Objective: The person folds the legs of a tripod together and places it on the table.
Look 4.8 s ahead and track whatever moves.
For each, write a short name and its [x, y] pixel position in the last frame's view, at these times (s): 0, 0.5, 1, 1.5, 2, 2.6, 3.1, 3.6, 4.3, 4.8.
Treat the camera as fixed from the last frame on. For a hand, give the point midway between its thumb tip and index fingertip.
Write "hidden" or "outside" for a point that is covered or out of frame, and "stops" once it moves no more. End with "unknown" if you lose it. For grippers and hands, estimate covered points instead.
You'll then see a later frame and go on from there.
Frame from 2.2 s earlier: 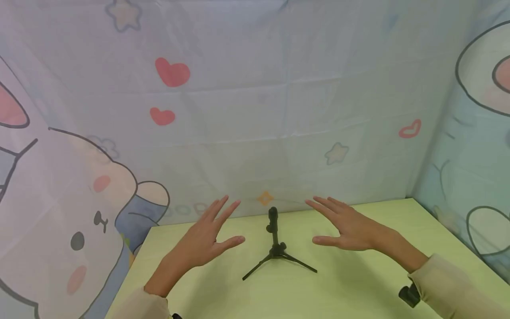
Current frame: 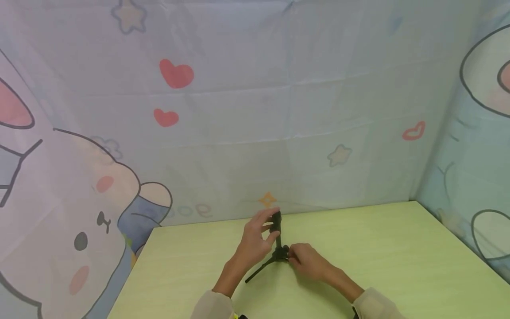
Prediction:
right hand: [286, 253] [287, 253] [286, 248] stops

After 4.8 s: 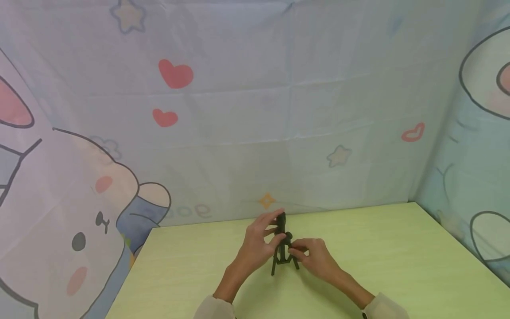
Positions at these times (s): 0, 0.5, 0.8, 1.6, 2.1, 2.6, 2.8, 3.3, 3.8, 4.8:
left hand: [281, 219] [275, 238] [272, 253] [272, 256] [273, 256] [275, 256] stops

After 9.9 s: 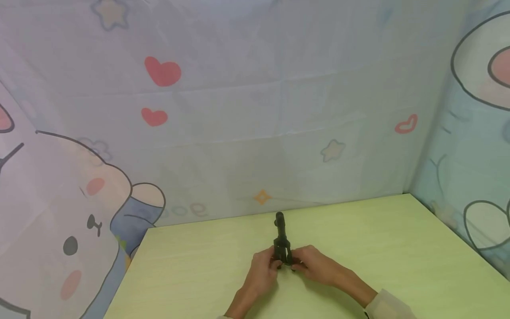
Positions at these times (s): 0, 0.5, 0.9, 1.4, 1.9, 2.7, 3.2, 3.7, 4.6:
left hand: [279, 251] [280, 251] [279, 251] [279, 253] [279, 251] [280, 252] [279, 254] [279, 255] [259, 251]
right hand: [285, 259] [286, 259] [286, 258] [285, 257] [286, 257] [280, 229] [273, 219] [280, 218] [296, 222]

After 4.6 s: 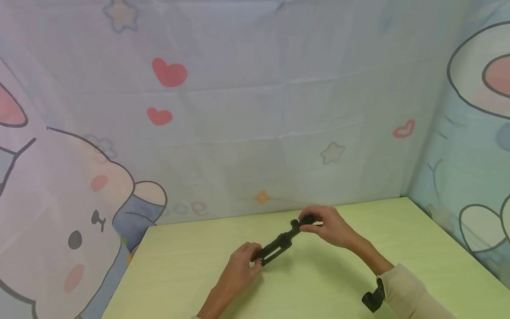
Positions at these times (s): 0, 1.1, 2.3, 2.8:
left hand: [259, 250] [251, 245] stops
right hand: [295, 222] [294, 239] stops

